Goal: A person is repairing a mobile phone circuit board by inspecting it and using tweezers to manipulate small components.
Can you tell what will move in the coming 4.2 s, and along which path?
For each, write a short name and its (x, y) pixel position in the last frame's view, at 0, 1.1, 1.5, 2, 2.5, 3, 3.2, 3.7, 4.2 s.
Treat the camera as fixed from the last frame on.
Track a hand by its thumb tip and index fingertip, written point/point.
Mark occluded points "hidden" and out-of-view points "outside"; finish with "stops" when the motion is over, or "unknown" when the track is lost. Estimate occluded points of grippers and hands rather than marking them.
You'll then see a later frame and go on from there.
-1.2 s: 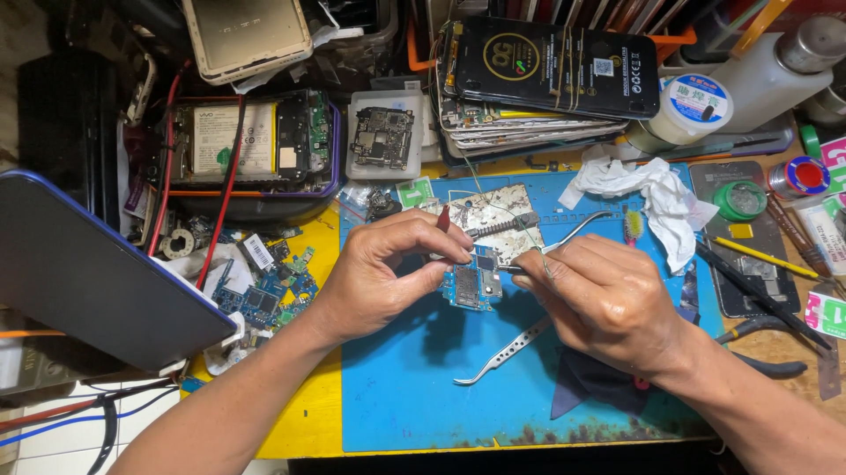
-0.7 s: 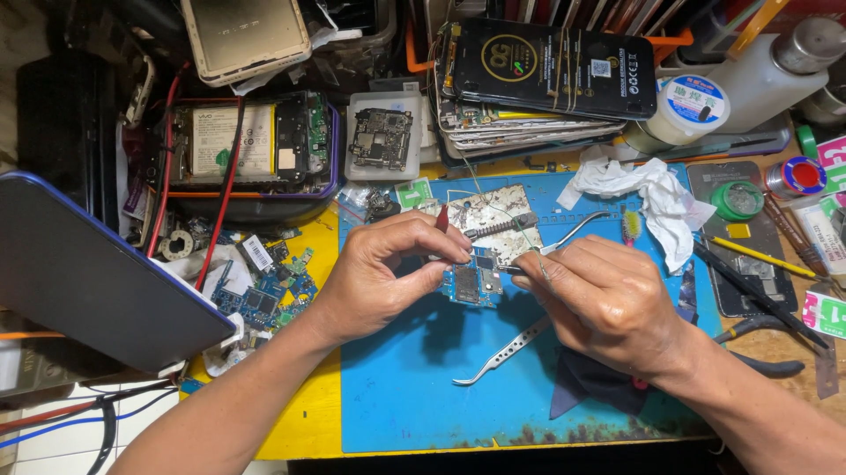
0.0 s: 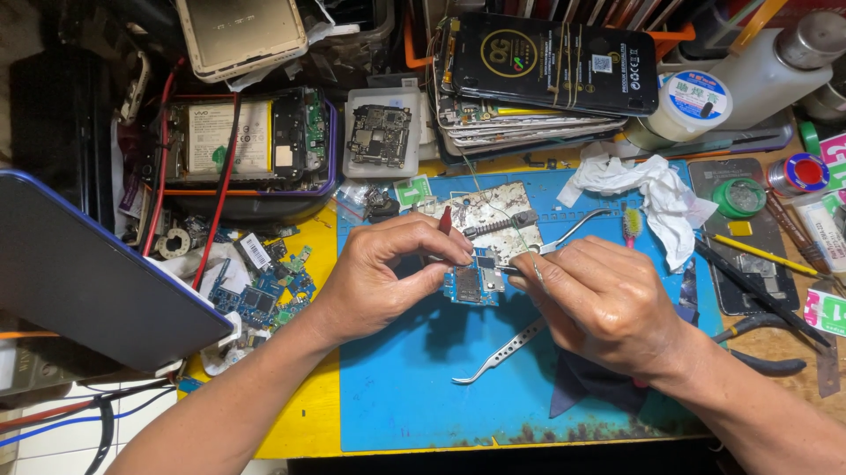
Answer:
small blue phone circuit board: (472, 281) (513, 298) (486, 263) (472, 248) stops
small red test probe: (444, 220) (493, 255) hidden hidden hidden hidden hidden hidden hidden
left hand: (452, 266)/(465, 258) (480, 314)/(498, 225) (463, 266)/(480, 243) (450, 240)/(463, 230) (452, 243)/(460, 227) (456, 248)/(457, 232) stops
right hand: (523, 266)/(520, 268) (499, 261)/(494, 239) (554, 206)/(547, 189) (538, 263)/(509, 247) (531, 257)/(524, 236) (511, 272)/(508, 255) (508, 273)/(502, 253) (500, 271)/(502, 263) (497, 276)/(498, 263)

